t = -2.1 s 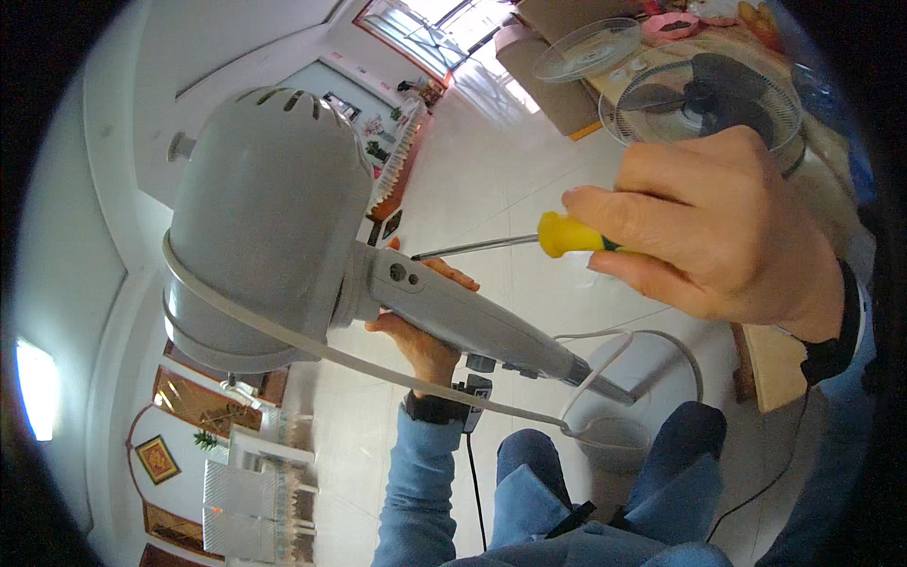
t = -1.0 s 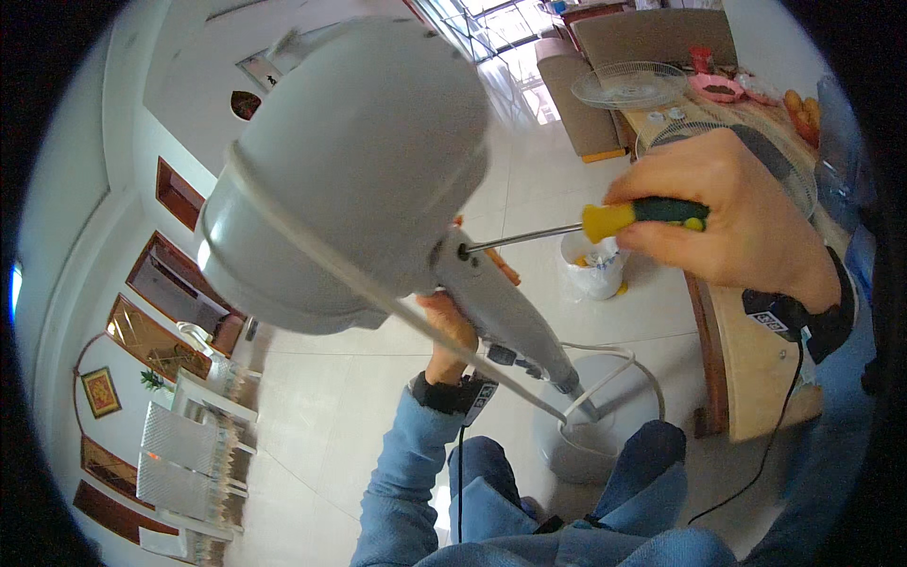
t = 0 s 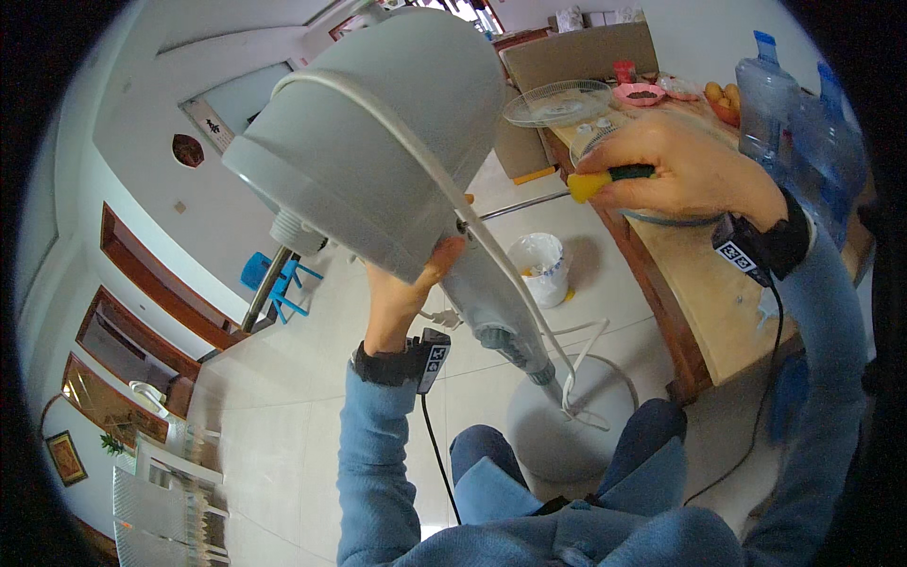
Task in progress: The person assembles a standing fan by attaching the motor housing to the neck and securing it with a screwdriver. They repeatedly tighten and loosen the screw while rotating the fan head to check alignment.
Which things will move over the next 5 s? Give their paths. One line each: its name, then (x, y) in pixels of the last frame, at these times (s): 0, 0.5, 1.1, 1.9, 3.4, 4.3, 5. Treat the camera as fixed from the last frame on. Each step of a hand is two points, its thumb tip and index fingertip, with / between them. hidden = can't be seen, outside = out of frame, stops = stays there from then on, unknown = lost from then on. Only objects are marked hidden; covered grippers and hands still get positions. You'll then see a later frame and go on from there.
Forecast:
white standing fan with motor housing: (371, 142) (368, 135) (421, 127) (388, 126) (399, 119) (538, 51) outside
yellow and green screwdriver: (584, 186) (583, 200) (606, 190) (609, 181) (604, 179) (675, 193) (844, 202)
left hand: (466, 249)/(447, 199) (463, 253)/(449, 196) (452, 268)/(422, 178) (488, 212)/(295, 167) (360, 311)/(249, 219) (517, 279)/(490, 200) (533, 259)/(508, 211)
right hand: (607, 206)/(588, 172) (602, 221)/(589, 178) (614, 210)/(600, 172) (619, 202)/(619, 177) (622, 201)/(617, 170) (665, 215)/(658, 192) unknown

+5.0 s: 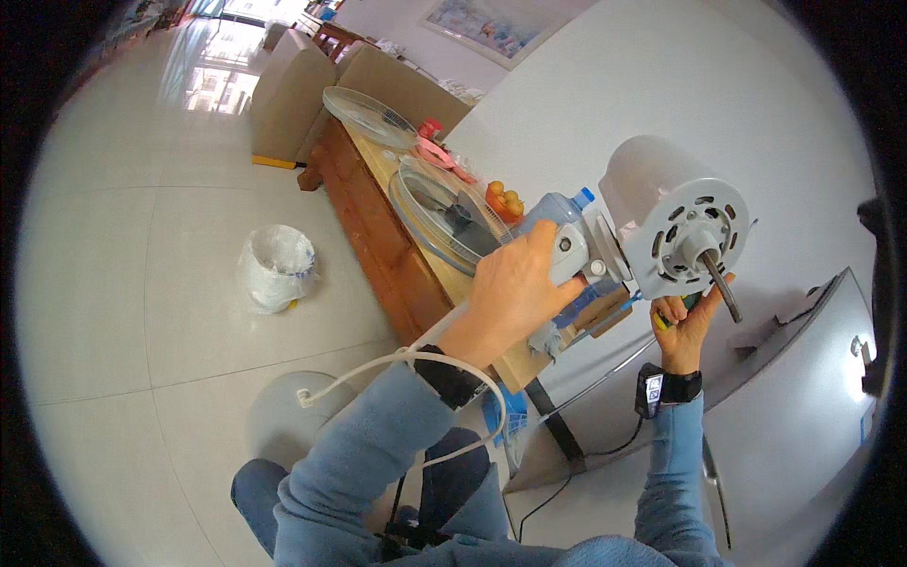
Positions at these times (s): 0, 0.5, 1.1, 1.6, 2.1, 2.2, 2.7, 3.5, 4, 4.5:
white standing fan with motor housing: (672, 213) (675, 209) (627, 165) (629, 166) (604, 151) (605, 151) (574, 133) (603, 144) (626, 161) (629, 135)
yellow and green screwdriver: (686, 302) (670, 206) (627, 91) (643, 255) (641, 241) (647, 237) (612, 255) (512, 260) (521, 264) (567, 266)
left hand: (580, 281)/(549, 237) (582, 286)/(556, 242) (571, 283)/(546, 232) (571, 280)/(549, 214) (558, 250)/(546, 212) (540, 203)/(546, 216) (527, 179)/(542, 223) (630, 198)/(570, 146) (635, 214)/(573, 147) (657, 169)/(587, 111)
right hand: (719, 277)/(688, 264) (682, 225)/(660, 206) (661, 153)/(628, 155) (700, 201)/(655, 181) (682, 187)/(646, 166) (682, 186)/(642, 171) (609, 238)/(577, 239) (514, 268)/(483, 238) (533, 267)/(500, 251) (571, 276)/(562, 266)

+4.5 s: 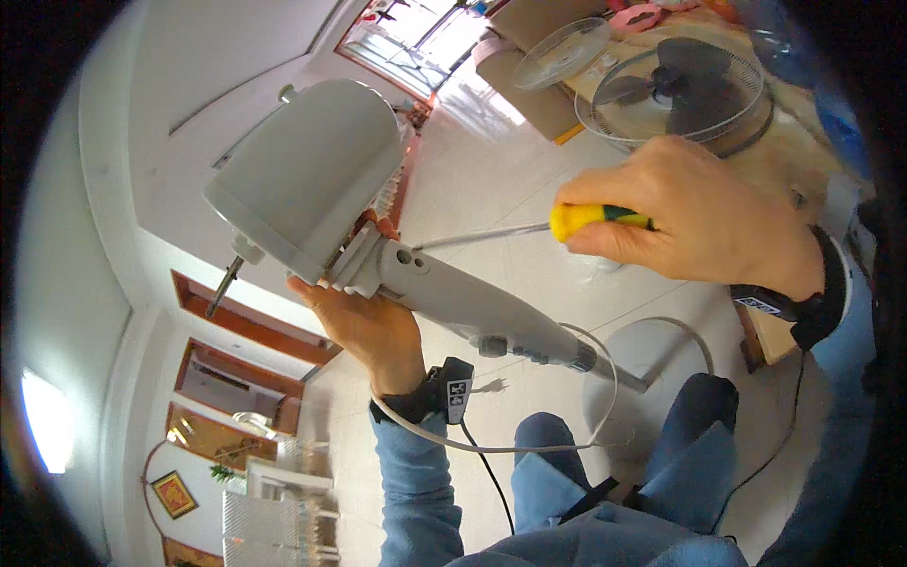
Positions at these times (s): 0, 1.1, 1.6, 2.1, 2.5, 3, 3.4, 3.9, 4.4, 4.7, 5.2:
white standing fan with motor housing: (305, 177) (288, 193) (288, 193) (288, 190) (311, 185) (304, 167) (287, 177) (288, 178) (289, 167) (283, 171) (341, 149)
yellow and green screwdriver: (570, 221) (501, 215) (502, 219) (488, 219) (532, 212) (579, 153) (557, 101) (583, 125) (567, 103) (584, 104) (539, 112)
left hand: (285, 291)/(314, 227) (280, 309)/(304, 239) (279, 310)/(307, 237) (275, 307)/(307, 231) (299, 301)/(331, 230) (302, 248)/(354, 190) (308, 243)/(359, 168) (283, 248)/(340, 169) (267, 222)/(303, 144) (267, 231)/(306, 156) (284, 232)/(327, 150)
right hand: (591, 231)/(585, 214) (509, 185)/(537, 189) (519, 199)/(534, 186) (520, 204)/(526, 177) (556, 221)/(557, 199) (555, 160)/(591, 159) (576, 103)/(512, 82) (540, 146)/(581, 161) (552, 134)/(544, 107) (579, 142)/(547, 105) (539, 129)/(505, 104)

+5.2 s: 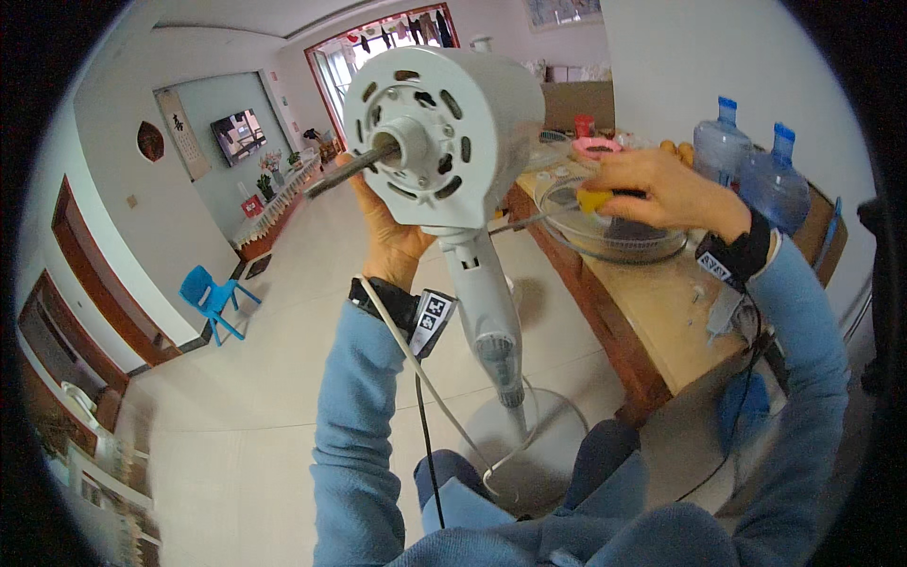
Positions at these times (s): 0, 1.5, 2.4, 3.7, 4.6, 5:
white standing fan with motor housing: (442, 135) (383, 116) (468, 110) (482, 100) (487, 99) (490, 98)
yellow and green screwdriver: (591, 198) (708, 268) hidden (694, 273) stops
left hand: (332, 166)/(411, 126) (301, 160)/(349, 130) (365, 134)/(447, 99) (527, 216)/(497, 181) (535, 218)/(505, 182) (537, 242)/(522, 214)
right hand: (609, 209)/(590, 185) (704, 265)/(709, 270) (524, 59)/(531, 57) (523, 89)/(501, 73) (530, 75)/(515, 83) (532, 78)/(514, 86)

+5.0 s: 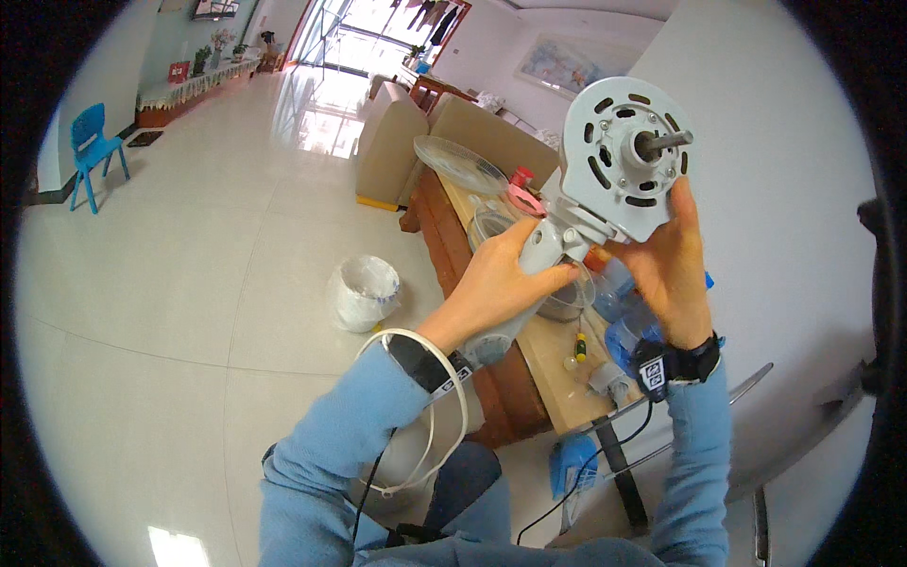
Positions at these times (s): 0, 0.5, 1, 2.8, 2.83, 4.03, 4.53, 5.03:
white standing fan with motor housing: (624, 156) (629, 154) (616, 144) (569, 136) (567, 135) (568, 131) (573, 151) (643, 192)
left hand: (573, 275)/(552, 242) (574, 280)/(550, 241) (562, 281)/(553, 243) (544, 278)/(518, 245) (543, 277)/(517, 244) (541, 274)/(514, 243) (530, 270)/(527, 256) (570, 273)/(551, 227)
right hand: (686, 188)/(637, 161) (584, 224)/(568, 194) (559, 216)/(557, 190) (657, 177)/(609, 123) (656, 176)/(607, 122) (657, 172)/(598, 117) (675, 195)/(621, 144) (707, 258)/(672, 202)

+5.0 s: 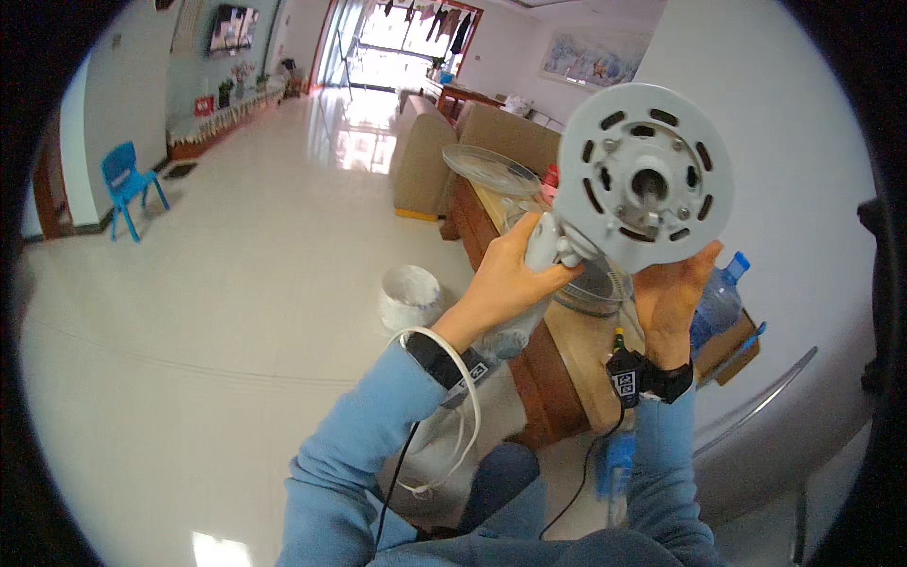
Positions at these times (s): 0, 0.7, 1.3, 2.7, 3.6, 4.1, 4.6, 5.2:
white standing fan with motor housing: (642, 173) (663, 163) (676, 167) (621, 133) (554, 114) (547, 94) (557, 94) (569, 101)
left hand: (576, 266)/(557, 222) (577, 266)/(551, 220) (578, 268)/(548, 220) (560, 266)/(538, 218) (589, 208)/(539, 183) (577, 194)/(523, 170) (592, 217)/(518, 154) (587, 230)/(536, 178)
right hand: (717, 235)/(677, 180) (725, 224)/(698, 177) (613, 264)/(613, 242) (575, 249)/(554, 217) (483, 267)/(484, 230) (463, 255)/(475, 236) (476, 254)/(479, 233) (500, 254)/(499, 207)

